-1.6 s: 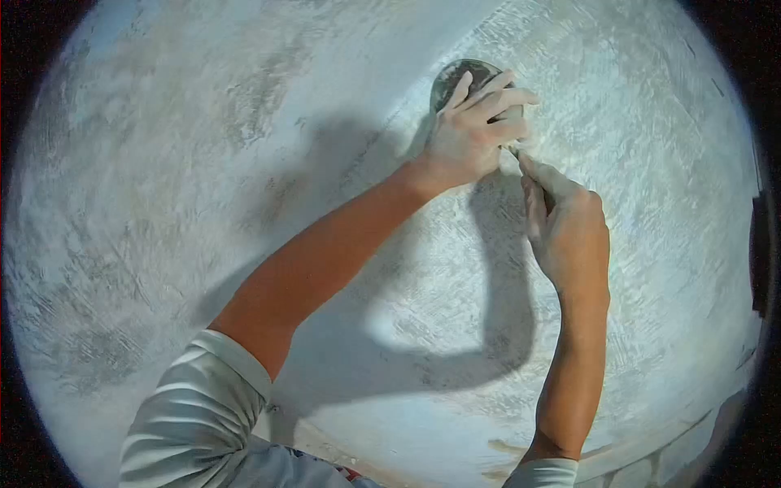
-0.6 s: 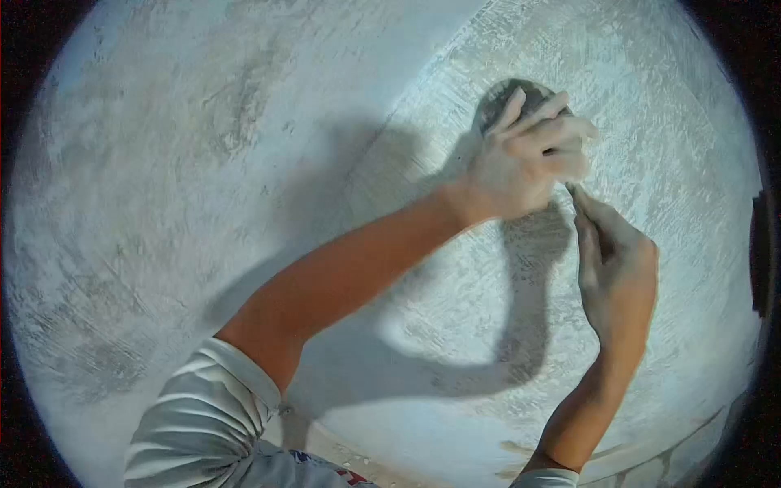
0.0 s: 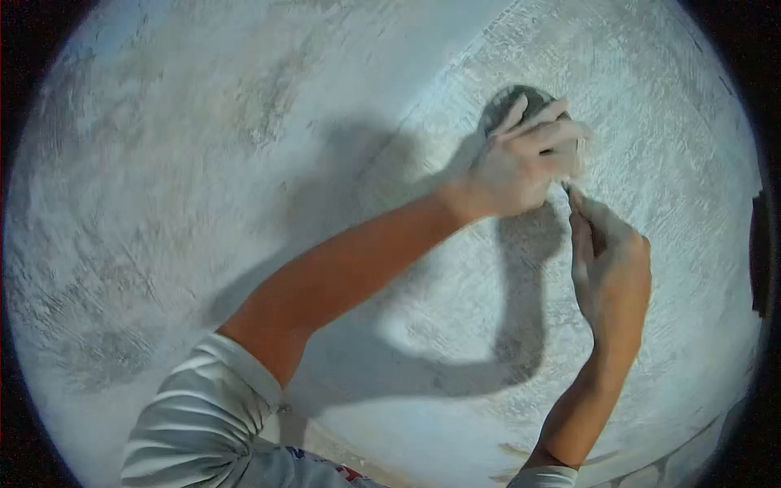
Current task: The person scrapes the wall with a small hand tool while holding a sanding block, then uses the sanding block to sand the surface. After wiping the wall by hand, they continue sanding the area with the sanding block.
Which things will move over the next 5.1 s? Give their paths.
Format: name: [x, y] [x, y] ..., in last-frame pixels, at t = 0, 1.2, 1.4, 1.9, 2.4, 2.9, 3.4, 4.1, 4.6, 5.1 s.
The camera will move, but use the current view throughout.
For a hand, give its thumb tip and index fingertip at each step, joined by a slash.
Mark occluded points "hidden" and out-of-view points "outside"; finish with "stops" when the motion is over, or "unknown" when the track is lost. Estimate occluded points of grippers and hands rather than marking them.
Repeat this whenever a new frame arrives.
metal trowel with dark oval blade: [530, 129] [523, 155] [524, 160] [502, 132] [502, 139] [494, 124] [522, 171] [510, 155] [509, 155] [485, 128]
left hand: [547, 159]/[567, 173] [546, 193]/[553, 203] [548, 196]/[554, 210] [526, 169]/[537, 177] [519, 161]/[525, 169] [512, 159]/[528, 170] [547, 216]/[549, 227] [542, 201]/[545, 207] [534, 188]/[538, 198] [504, 159]/[522, 174]
right hand: [581, 217]/[577, 187] [572, 243]/[572, 220] [570, 255]/[570, 229] [560, 239]/[559, 215] [554, 237]/[553, 212] [549, 219]/[546, 194] [565, 268]/[566, 240] [558, 248]/[558, 224] [562, 252]/[559, 225] [536, 219]/[535, 195]

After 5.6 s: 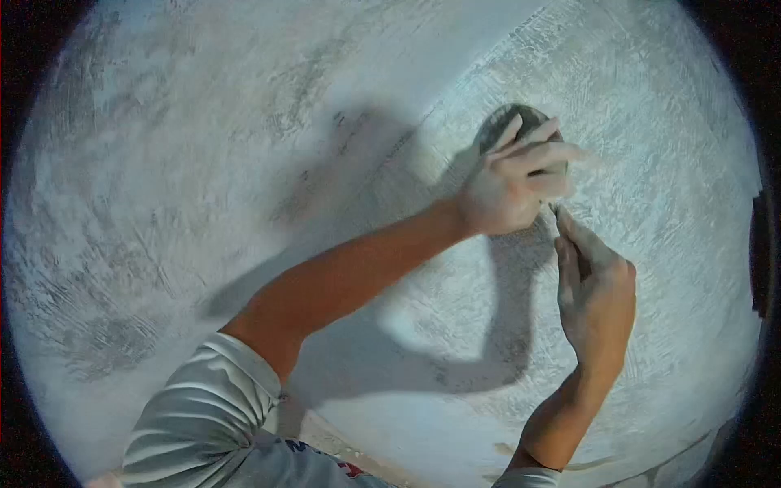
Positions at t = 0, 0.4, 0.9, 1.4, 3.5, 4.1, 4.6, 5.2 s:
metal trowel with dark oval blade: [522, 148] [514, 148] [497, 140] [520, 170] outside outside outside outside
left hand: [544, 192]/[554, 201] [538, 187]/[537, 191] [530, 186]/[533, 194] [551, 221]/[545, 224] [279, 439]/[275, 423] [284, 467]/[277, 460] [331, 476]/[332, 473] [276, 468]/[276, 461]
right hand: [572, 250]/[570, 227] [555, 247]/[558, 224] [544, 242]/[545, 221] [559, 278]/[560, 254] outside outside outside outside

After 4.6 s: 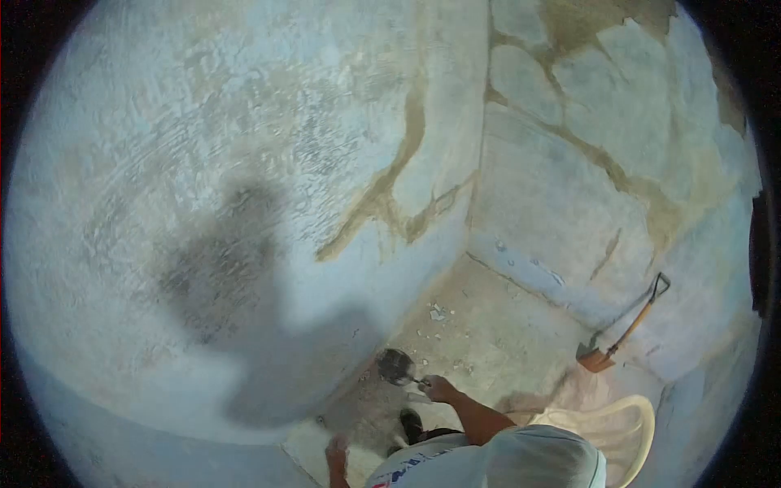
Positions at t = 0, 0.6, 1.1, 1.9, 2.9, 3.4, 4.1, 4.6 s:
metal trowel with dark oval blade: [397, 367] [496, 390] [455, 333] [450, 299] [365, 67] [365, 68] [365, 67] [366, 93]
left hand: [343, 443]/[346, 437] [338, 481]/[337, 476] [357, 370]/[354, 363] [325, 388]/[316, 383] [237, 163]/[194, 131] stops
right hand: [421, 390]/[425, 386] [504, 405]/[504, 407] [462, 351]/[458, 345] [447, 314]/[452, 294] [355, 91]/[390, 59] [358, 92]/[391, 59] [358, 91]/[394, 57] [354, 106]/[392, 75]

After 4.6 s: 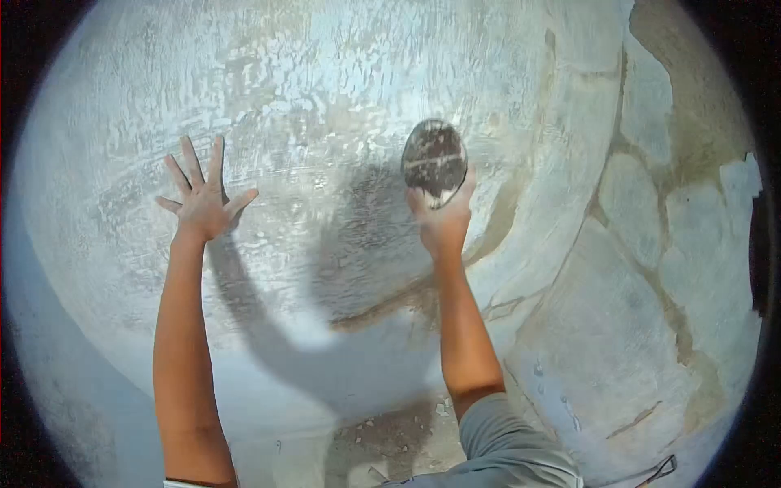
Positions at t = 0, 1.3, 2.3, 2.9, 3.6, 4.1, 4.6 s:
metal trowel with dark oval blade: [434, 166] [424, 142] [424, 148] [429, 107] [436, 107] [438, 127] [442, 108]
right hand: [412, 179]/[478, 151] [397, 177]/[453, 145] [399, 176]/[458, 146] [405, 129]/[469, 107] [412, 130]/[477, 108] [413, 143]/[473, 119] [418, 126]/[482, 100]

